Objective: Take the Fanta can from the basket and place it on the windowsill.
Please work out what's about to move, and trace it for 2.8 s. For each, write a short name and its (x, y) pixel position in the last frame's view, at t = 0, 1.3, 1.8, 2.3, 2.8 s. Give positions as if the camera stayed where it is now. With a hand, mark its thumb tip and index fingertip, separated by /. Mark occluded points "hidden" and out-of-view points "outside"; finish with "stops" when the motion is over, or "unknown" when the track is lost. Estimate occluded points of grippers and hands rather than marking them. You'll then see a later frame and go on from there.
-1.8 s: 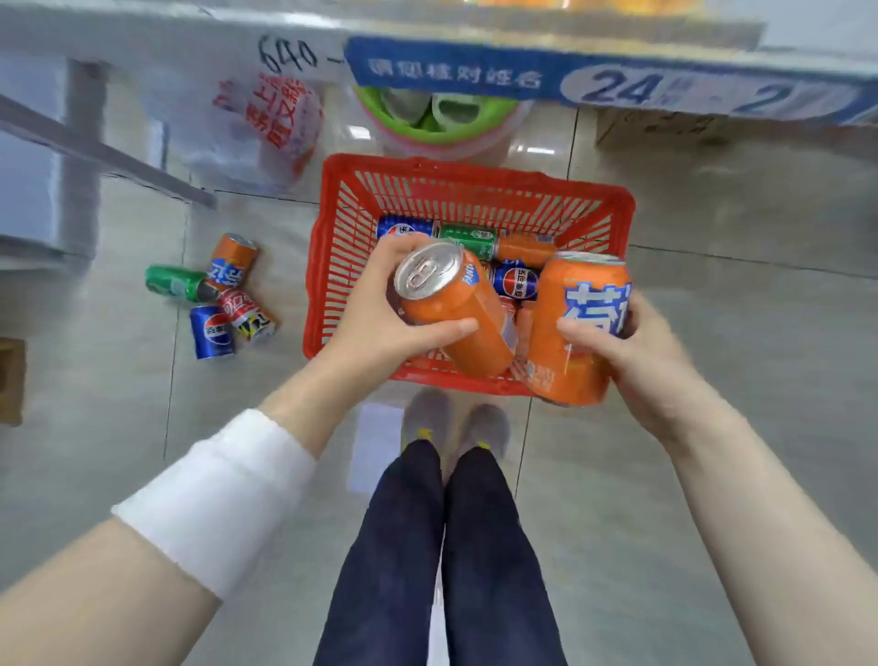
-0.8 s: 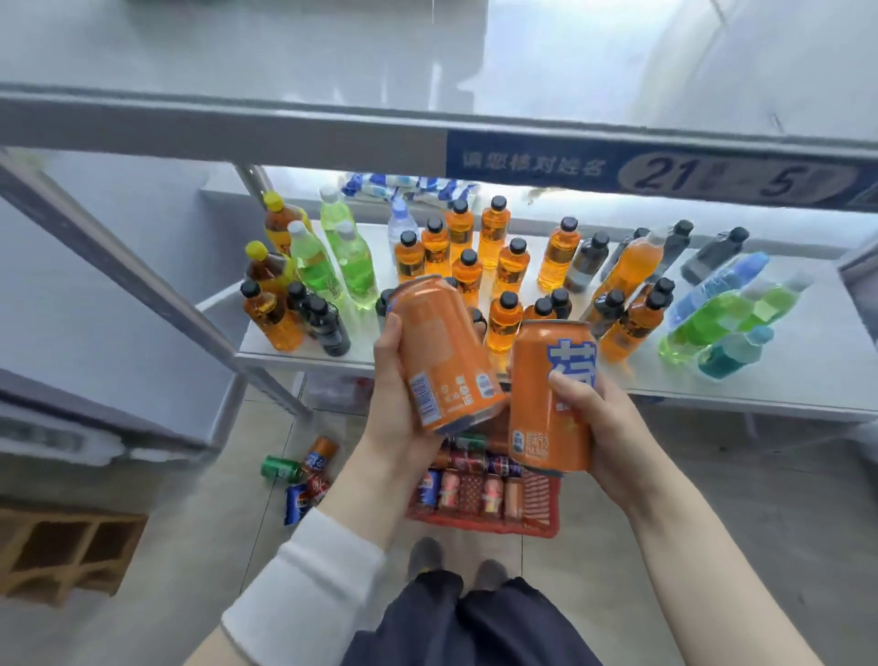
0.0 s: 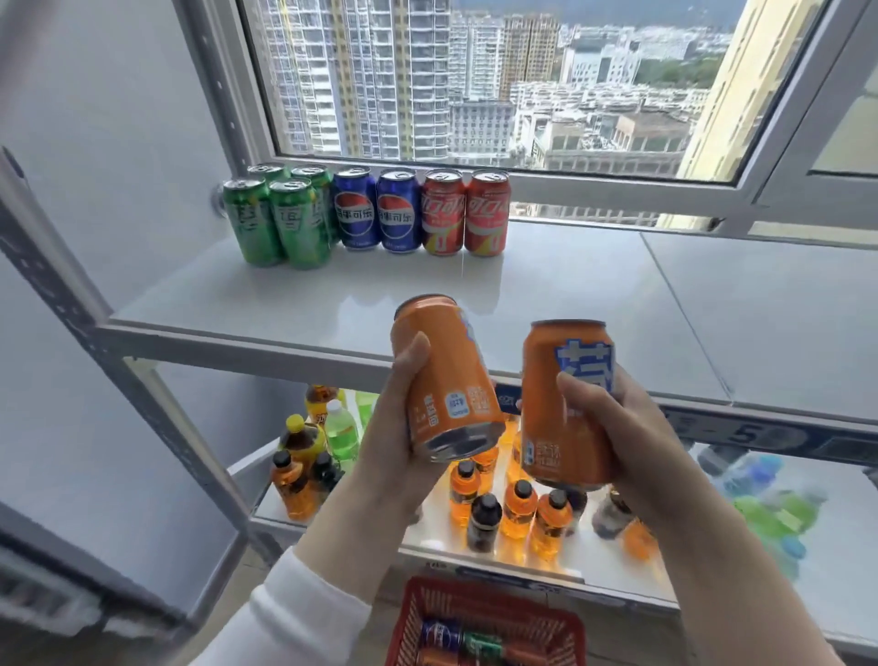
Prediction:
orange Fanta can: (446, 378) (501, 267) (543, 251) (541, 242) (538, 243)
orange Fanta can: (568, 402) (572, 283) (608, 257) (596, 251) (593, 251)
left hand: (433, 359)/(481, 355) (501, 227)/(518, 244) (545, 231)/(547, 219) (536, 238)/(540, 210) (540, 240)/(534, 204)
right hand: (555, 407)/(541, 367) (557, 256)/(568, 252) (614, 226)/(609, 217) (585, 242)/(611, 211) (581, 250)/(606, 204)

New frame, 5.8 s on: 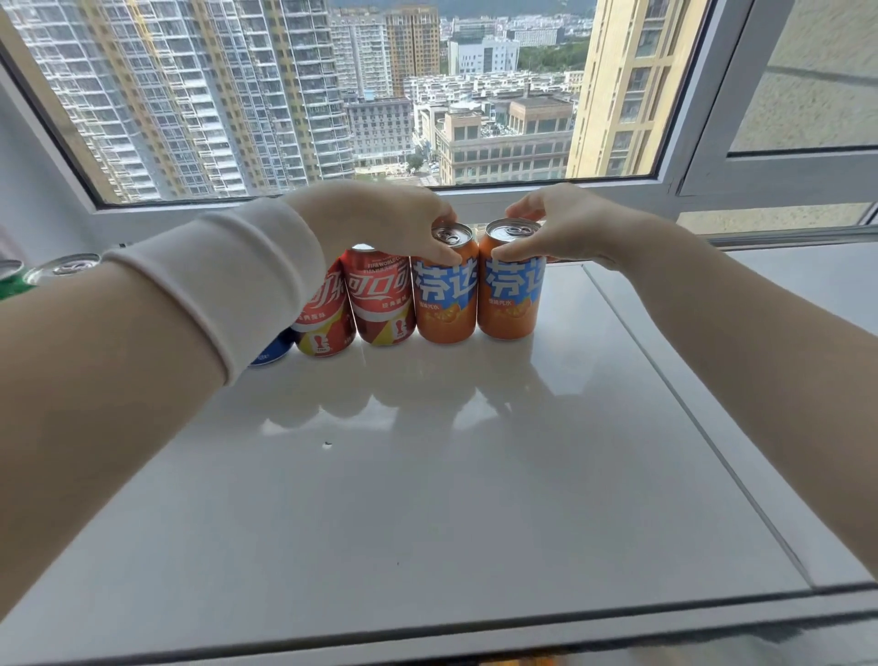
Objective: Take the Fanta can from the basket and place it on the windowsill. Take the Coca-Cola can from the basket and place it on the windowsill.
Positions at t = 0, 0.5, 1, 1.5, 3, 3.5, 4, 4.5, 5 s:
left hand: (458, 261)/(448, 227) (446, 251)/(438, 186) (447, 415)/(426, 313) outside outside outside outside outside outside
right hand: (490, 252)/(508, 210) (499, 251)/(543, 179) (523, 427)/(574, 309) outside outside outside outside outside outside

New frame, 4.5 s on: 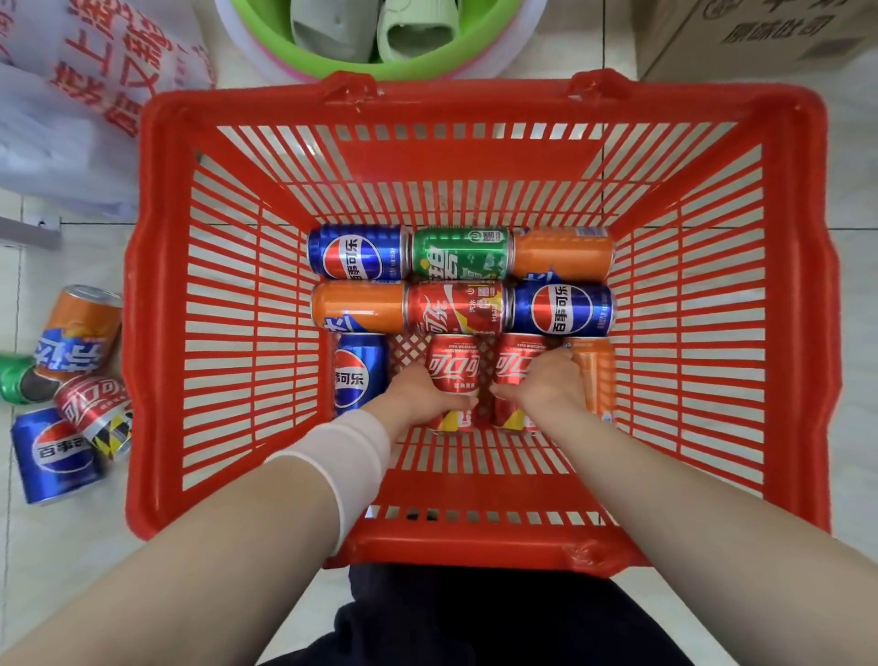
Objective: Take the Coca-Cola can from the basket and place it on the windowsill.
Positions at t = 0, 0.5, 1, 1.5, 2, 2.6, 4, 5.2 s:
red Coca-Cola can: (453, 379) (446, 401) hidden hidden hidden hidden hidden hidden
red Coca-Cola can: (519, 379) (576, 411) hidden hidden hidden hidden hidden hidden
left hand: (479, 405)/(447, 374) (484, 424)/(451, 388) unknown
right hand: (493, 386)/(555, 356) (528, 415)/(581, 385) unknown

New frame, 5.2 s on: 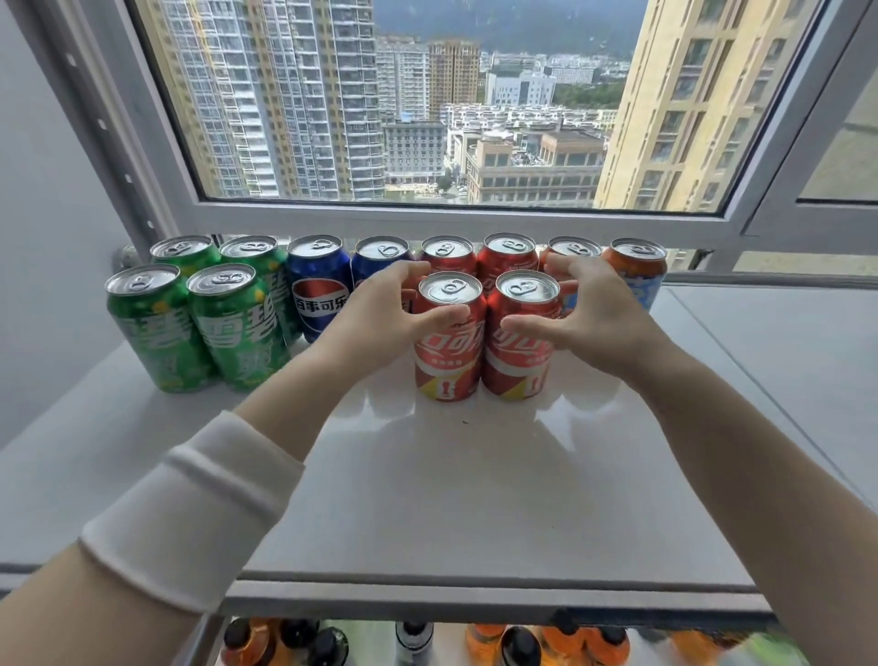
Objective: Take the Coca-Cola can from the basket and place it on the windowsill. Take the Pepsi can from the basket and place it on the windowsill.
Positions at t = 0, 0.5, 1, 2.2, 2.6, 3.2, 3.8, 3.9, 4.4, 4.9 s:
left hand: (470, 309)/(434, 259) (472, 295)/(446, 264) (473, 294)/(444, 263) (472, 287)/(436, 255) (473, 289)/(435, 258) (469, 290)/(423, 238) (587, 535)/(534, 423) (646, 640)/(586, 504) outside outside
right hand: (499, 321)/(534, 250) (508, 299)/(535, 248) (505, 298)/(534, 254) (499, 285)/(540, 266) (498, 288)/(540, 265) (518, 276)/(554, 248) (683, 544)/(734, 442) (735, 642)/(786, 517) outside outside

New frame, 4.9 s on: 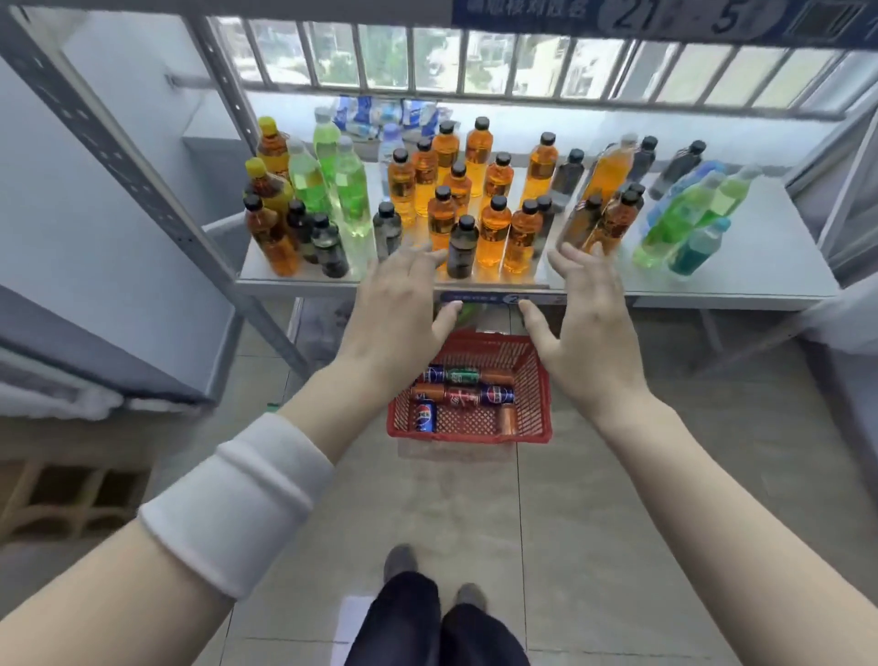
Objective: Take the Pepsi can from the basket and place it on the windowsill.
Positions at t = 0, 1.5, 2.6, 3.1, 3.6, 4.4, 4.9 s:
blue Pepsi can: (425, 416) (425, 416) (426, 422) (436, 406) (452, 374) (442, 311) (394, 203)
blue Pepsi can: (497, 395) (497, 395) (490, 392) (487, 384) (501, 367) (506, 295) (469, 193)
left hand: (457, 298)/(440, 247) (441, 409)/(432, 411) (439, 421)/(421, 414) (447, 402)/(427, 397) (465, 369)/(447, 360) (463, 319)/(431, 306) (421, 216)/(371, 178)
right hand: (523, 303)/(554, 257) (498, 407)/(503, 389) (495, 408)/(497, 386) (481, 390)/(494, 377) (498, 364)/(503, 362) (499, 299)/(491, 305) (451, 199)/(473, 178)

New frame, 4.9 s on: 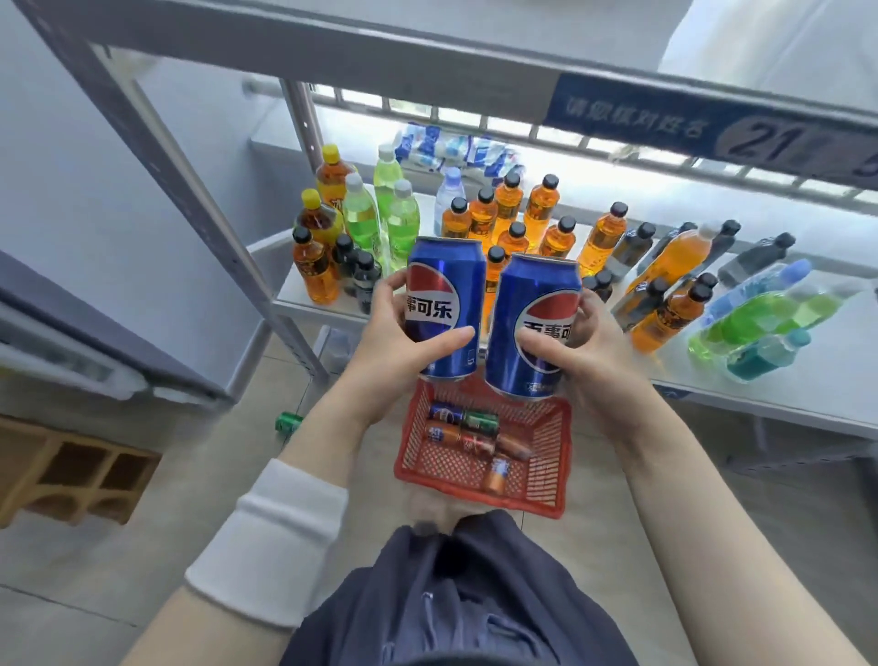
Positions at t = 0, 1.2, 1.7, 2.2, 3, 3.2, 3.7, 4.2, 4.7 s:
blue Pepsi can: (443, 308) outside outside outside outside outside outside outside outside
blue Pepsi can: (531, 327) outside outside outside outside outside outside outside outside
left hand: (471, 332)/(424, 272) outside outside outside outside outside outside outside outside
right hand: (509, 336)/(537, 288) outside outside outside outside outside outside outside outside

